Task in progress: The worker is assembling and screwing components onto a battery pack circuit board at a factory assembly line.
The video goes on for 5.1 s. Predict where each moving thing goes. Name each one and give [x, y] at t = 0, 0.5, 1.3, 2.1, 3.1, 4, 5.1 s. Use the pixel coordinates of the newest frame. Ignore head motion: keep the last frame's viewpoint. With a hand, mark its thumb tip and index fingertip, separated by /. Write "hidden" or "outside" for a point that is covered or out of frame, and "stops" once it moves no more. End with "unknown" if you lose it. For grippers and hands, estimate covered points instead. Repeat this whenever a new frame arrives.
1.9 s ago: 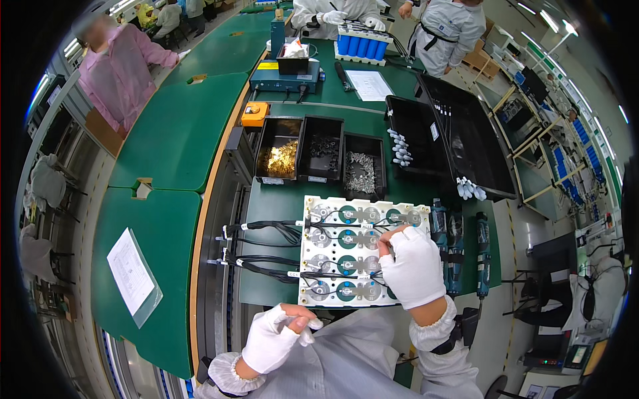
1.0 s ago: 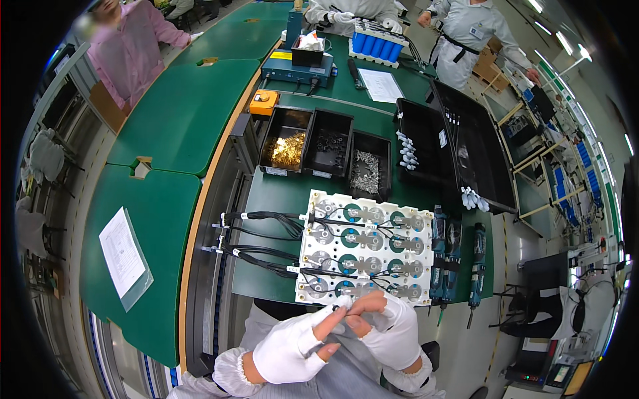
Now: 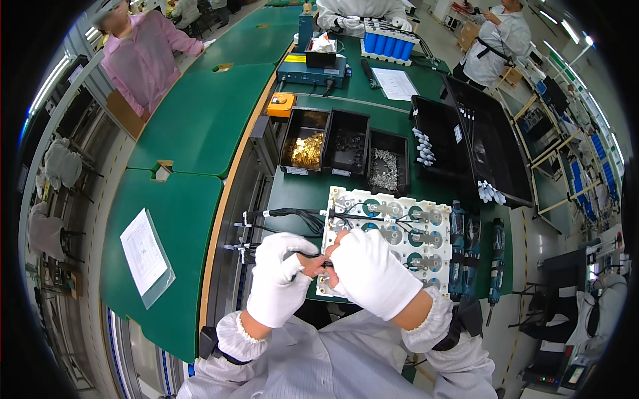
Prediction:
teal electric screwdriver with green bit: [471, 256] [471, 256] [471, 256] [475, 262] [446, 275] [291, 306] [210, 295]
black wire harness: [310, 264] [308, 266] [307, 265] [305, 264] [296, 262] [292, 264] [293, 270]
left hand: [315, 264]/[313, 258] [317, 264]/[317, 258] [315, 269]/[316, 262] [316, 268]/[316, 262] [322, 271]/[327, 264] [319, 274]/[325, 267] [334, 285]/[334, 275]
right hand: [333, 273]/[337, 261] [334, 273]/[341, 260] [354, 279]/[357, 268] [471, 273]/[473, 273] [431, 330]/[362, 268] [343, 335]/[328, 261] [340, 322]/[324, 257]

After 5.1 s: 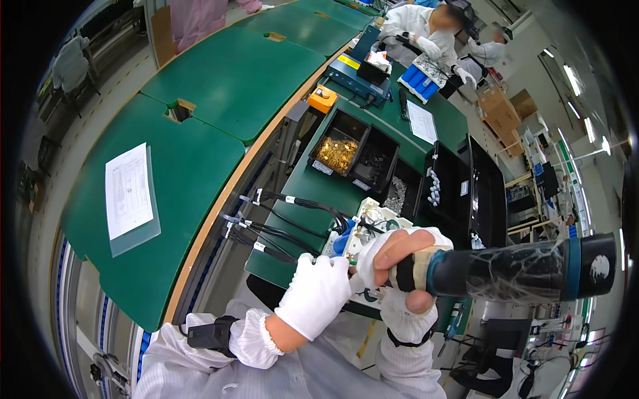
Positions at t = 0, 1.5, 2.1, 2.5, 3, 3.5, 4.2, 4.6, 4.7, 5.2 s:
teal electric screwdriver with green bit: [494, 273] [447, 307] [449, 293] stops
teal electric screwdriver with dark bit: [456, 315] [456, 315] [469, 305] [556, 319] [505, 157] [475, 141] [473, 166] [453, 162] [445, 165] [492, 182]
black wire harness: [305, 262] [319, 257] stops
left hand: [336, 287]/[339, 278] [332, 303]/[357, 268] [351, 256]/[363, 221] [370, 255]/[363, 218] [371, 251]/[365, 218] [368, 252]/[365, 220] [362, 266]/[362, 237] [357, 264]/[360, 240] [357, 265]/[359, 242] [333, 288]/[343, 269]
right hand: [421, 316]/[385, 261] [435, 314]/[441, 318] [450, 321]/[453, 320] [539, 350]/[536, 321] [470, 193]/[421, 167] [435, 173]/[399, 175] [460, 226]/[408, 200] [434, 229]/[395, 212] [413, 223]/[388, 209] [465, 234]/[433, 201]

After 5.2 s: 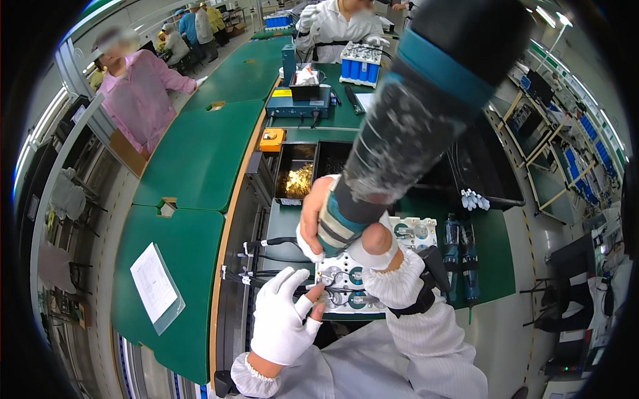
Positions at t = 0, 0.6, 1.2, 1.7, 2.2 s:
teal electric screwdriver with dark bit: [399, 140] [339, 174] [383, 163] [296, 233] [272, 253]
left hand: [321, 306]/[321, 287] [337, 306]/[331, 280] [336, 314]/[329, 288] [342, 325]/[330, 296] [340, 322]/[333, 296]
right hand: [357, 221]/[315, 204] [332, 266]/[311, 257] [337, 272]/[287, 239] [328, 302]/[280, 257] [325, 315]/[285, 272]

